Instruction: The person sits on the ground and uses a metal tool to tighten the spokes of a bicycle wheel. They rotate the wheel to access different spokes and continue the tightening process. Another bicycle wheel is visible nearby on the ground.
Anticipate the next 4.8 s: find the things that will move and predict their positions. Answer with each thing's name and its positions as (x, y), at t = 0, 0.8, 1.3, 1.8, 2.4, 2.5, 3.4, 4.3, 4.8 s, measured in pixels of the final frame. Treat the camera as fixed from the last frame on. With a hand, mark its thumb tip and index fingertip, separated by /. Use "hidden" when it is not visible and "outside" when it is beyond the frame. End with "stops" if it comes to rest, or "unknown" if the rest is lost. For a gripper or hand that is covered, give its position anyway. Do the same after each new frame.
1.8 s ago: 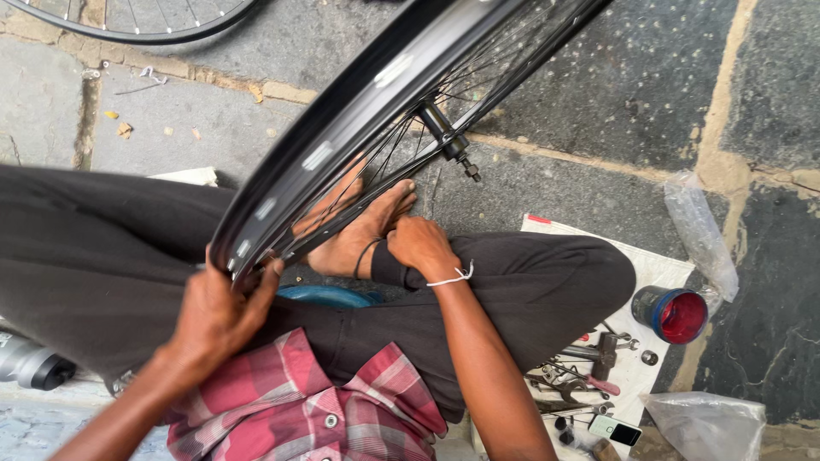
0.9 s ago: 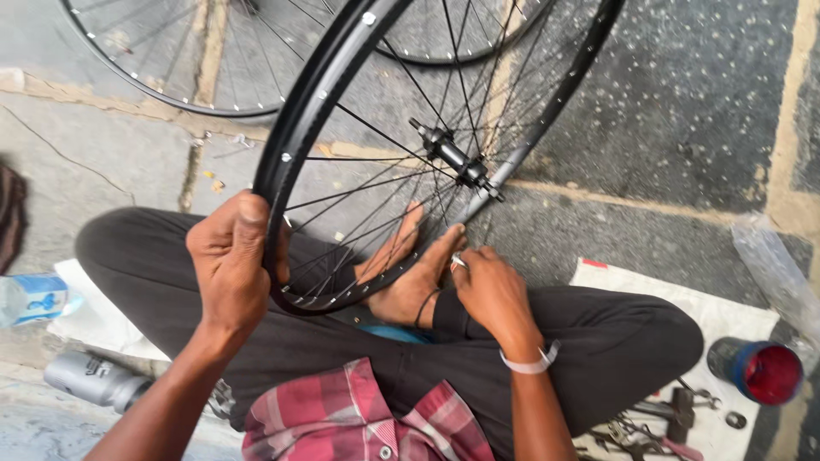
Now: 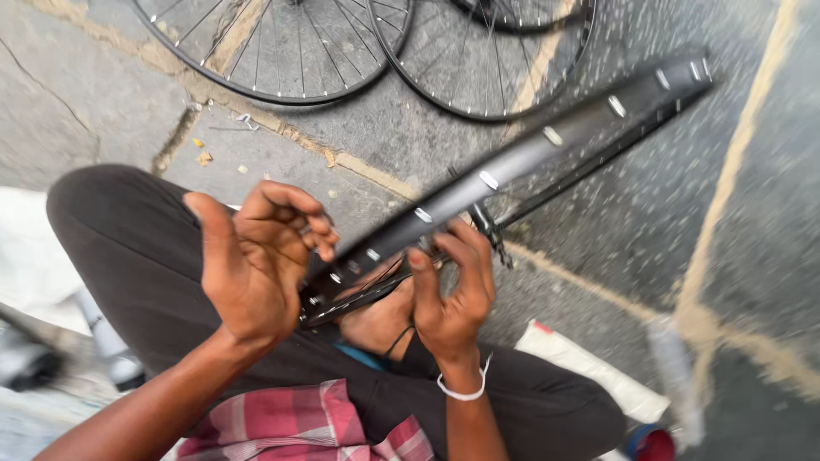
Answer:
black spoked bicycle wheel: (479, 211) (469, 215) (509, 223) (508, 223) (513, 228) (520, 230) (509, 220) (509, 220) (518, 227)
round metal spoke wrench: (429, 243) (412, 248) (399, 251) (381, 256) (389, 269) (381, 263) (358, 254) stops
left hand: (184, 204)/(303, 211) (364, 281)/(355, 286) (340, 252)/(337, 205) (332, 242)/(331, 259) (351, 244)/(347, 262) (359, 243)/(343, 251) (324, 239)/(323, 204) (316, 240)/(335, 231) (336, 241)/(326, 235)
right hand: (418, 251)/(439, 237) (389, 291)/(401, 268) (378, 275)/(402, 241) (370, 270)/(397, 234) (387, 282)/(406, 236) (383, 259)/(390, 237) (355, 273)/(361, 238) (343, 277)/(378, 225) (351, 266)/(363, 238)

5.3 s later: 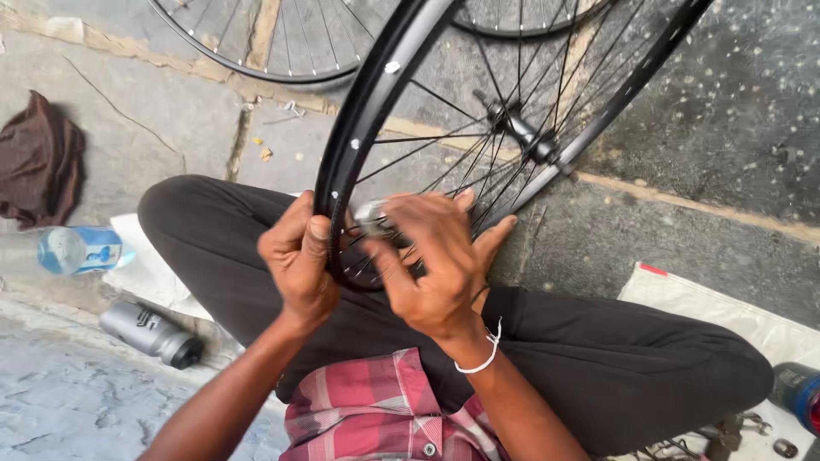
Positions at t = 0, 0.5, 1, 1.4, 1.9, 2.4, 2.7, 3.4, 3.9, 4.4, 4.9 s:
black spoked bicycle wheel: (520, 131) (514, 121) (513, 126) (513, 125) (512, 124) (512, 128) (498, 124) (493, 135) (492, 127) (484, 134) (490, 135)
round metal spoke wrench: (373, 219) (347, 220) (342, 221) (341, 221) (341, 219) (340, 226) (364, 205) (374, 208) (356, 211) (307, 214) (308, 221)
left hand: (321, 220)/(342, 232) (303, 216)/(338, 214) (298, 217)/(329, 214) (297, 217)/(333, 212) (297, 217)/(331, 207) (304, 215)/(317, 201) (383, 316)/(368, 314) (439, 318)/(470, 290) (279, 203)/(292, 171) (263, 222)/(267, 189) (267, 229)/(297, 227)
right hand: (372, 235)/(392, 206) (344, 226)/(372, 190) (338, 236)/(350, 196) (337, 251)/(347, 200) (341, 257)/(344, 183) (341, 247)/(344, 215) (364, 227)/(370, 206) (369, 229)/(377, 208) (354, 237)/(371, 196) (316, 247)/(305, 210) (309, 245)/(317, 196)

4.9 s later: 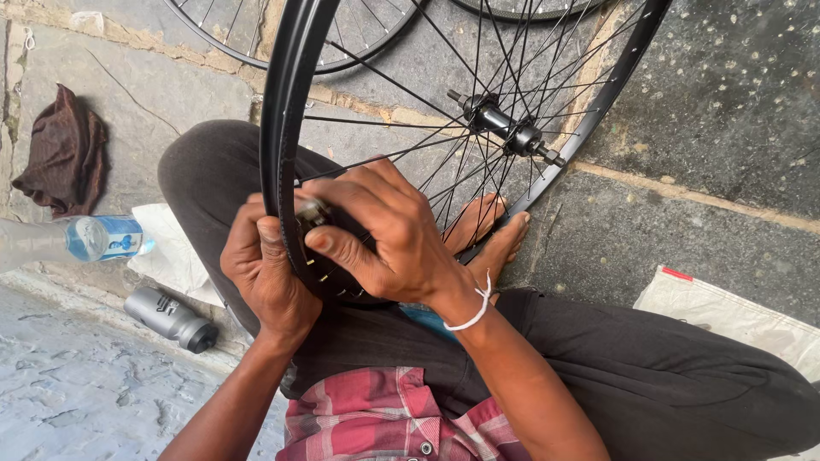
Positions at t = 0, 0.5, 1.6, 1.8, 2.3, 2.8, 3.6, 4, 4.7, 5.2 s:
black spoked bicycle wheel: (501, 125) (499, 123) (502, 116) (506, 120) (509, 115) (521, 126) (529, 122) (598, 121) outside (596, 102)
round metal spoke wrench: (311, 213) (316, 213) (331, 176) (340, 168) (423, 143) (569, 164) outside hidden (655, 290) (643, 245)
left hand: (271, 221)/(303, 220) (268, 214)/(303, 206) (279, 162)/(320, 172) (289, 167)/(306, 163) (367, 270)/(289, 218) (328, 83)/(314, 96) (458, 312)/(456, 203) (794, 118)/outside outside (510, 73)/outside
right hand: (312, 238)/(321, 188) (313, 235)/(324, 176) (329, 202)/(359, 137) (332, 183)/(351, 150) (407, 171)/(423, 144) (567, 176)/(567, 173) outside unknown

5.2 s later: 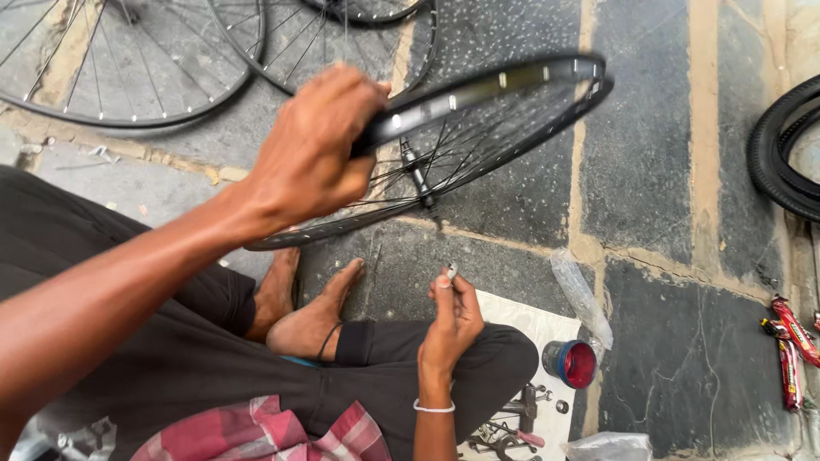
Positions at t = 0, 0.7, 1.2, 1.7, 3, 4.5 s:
black spoked bicycle wheel: (415, 170) (367, 203) (328, 196) (336, 198) (339, 200) (343, 194)
round metal spoke wrench: (451, 273) (396, 296) (256, 295) (160, 272) (159, 274) (194, 271)
left hand: (362, 146)/(380, 100) (266, 278)/(226, 210) (94, 282)/(128, 247) (94, 282)/(112, 259) (105, 272)/(123, 273) (134, 262)/(143, 244)
right hand: (444, 282)/(444, 272) (390, 304)/(389, 298) (254, 313)/(274, 282) (182, 311)/(168, 248) (166, 283)/(157, 231) (209, 298)/(215, 244)

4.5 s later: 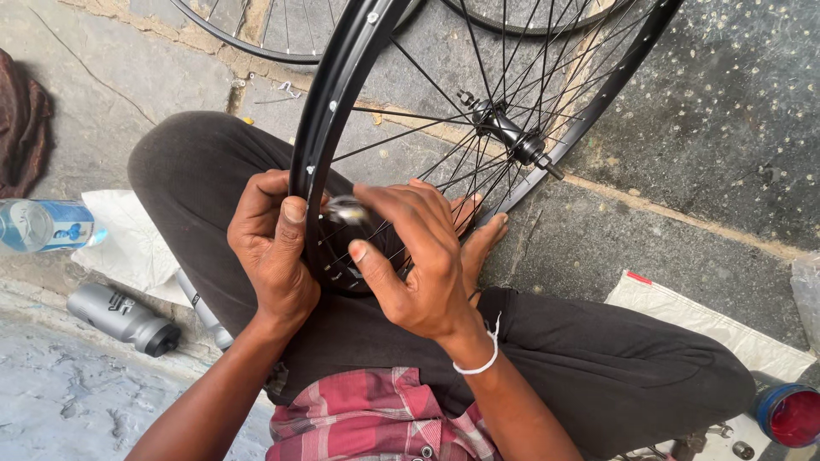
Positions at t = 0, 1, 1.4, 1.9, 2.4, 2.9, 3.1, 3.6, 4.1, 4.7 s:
black spoked bicycle wheel: (507, 133) (502, 129) (494, 138) (502, 142) (494, 143) (497, 138) (499, 144) (501, 140) (501, 131) (491, 140)
round metal spoke wrench: (346, 216) (351, 197) (339, 190) (318, 207) (311, 214) (317, 203) (317, 206) (319, 202) (316, 198) (391, 182)
left hand: (296, 203)/(304, 184) (279, 136)/(302, 176) (264, 218)/(301, 235) (265, 205)/(285, 203) (264, 209)/(277, 193) (270, 204)/(281, 190) (274, 206)/(283, 193) (281, 204)/(293, 185) (279, 196)/(292, 187) (282, 174)/(313, 205)
right hand: (359, 245)/(365, 189) (347, 211)/(362, 193) (340, 216)/(347, 174) (321, 215)/(320, 161) (320, 232)/(308, 168) (334, 229)/(328, 195) (328, 212)/(318, 154) (327, 227)/(332, 187) (332, 220)/(322, 196) (372, 208)/(392, 172)

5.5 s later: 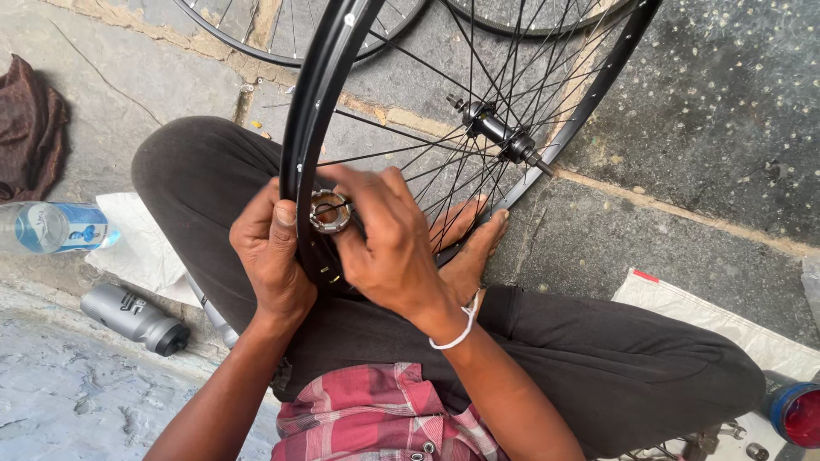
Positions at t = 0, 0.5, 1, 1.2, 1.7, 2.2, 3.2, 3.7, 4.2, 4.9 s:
black spoked bicycle wheel: (497, 132) (482, 116) (489, 130) (492, 134) (489, 133) (493, 134) (493, 137) (500, 131) (508, 138) (494, 128)
round metal spoke wrench: (329, 211) (361, 175) (330, 196) (315, 204) (316, 210) (314, 208) (314, 205) (322, 202) (388, 210) (324, 216)
left hand: (284, 204)/(308, 212) (261, 125)/(302, 170) (268, 204)/(296, 218) (270, 200)/(288, 200) (271, 210)/(285, 202) (274, 215)/(282, 199) (275, 211)/(283, 198) (279, 186)/(283, 178) (313, 207)/(343, 223) (280, 208)/(310, 219)
right hand: (329, 216)/(327, 173) (358, 201)/(372, 179) (343, 225)/(341, 177) (330, 220)/(320, 179) (323, 235)/(314, 183) (329, 232)/(319, 198) (331, 232)/(322, 196) (325, 227)/(330, 196) (369, 227)/(395, 200) (334, 232)/(334, 206)

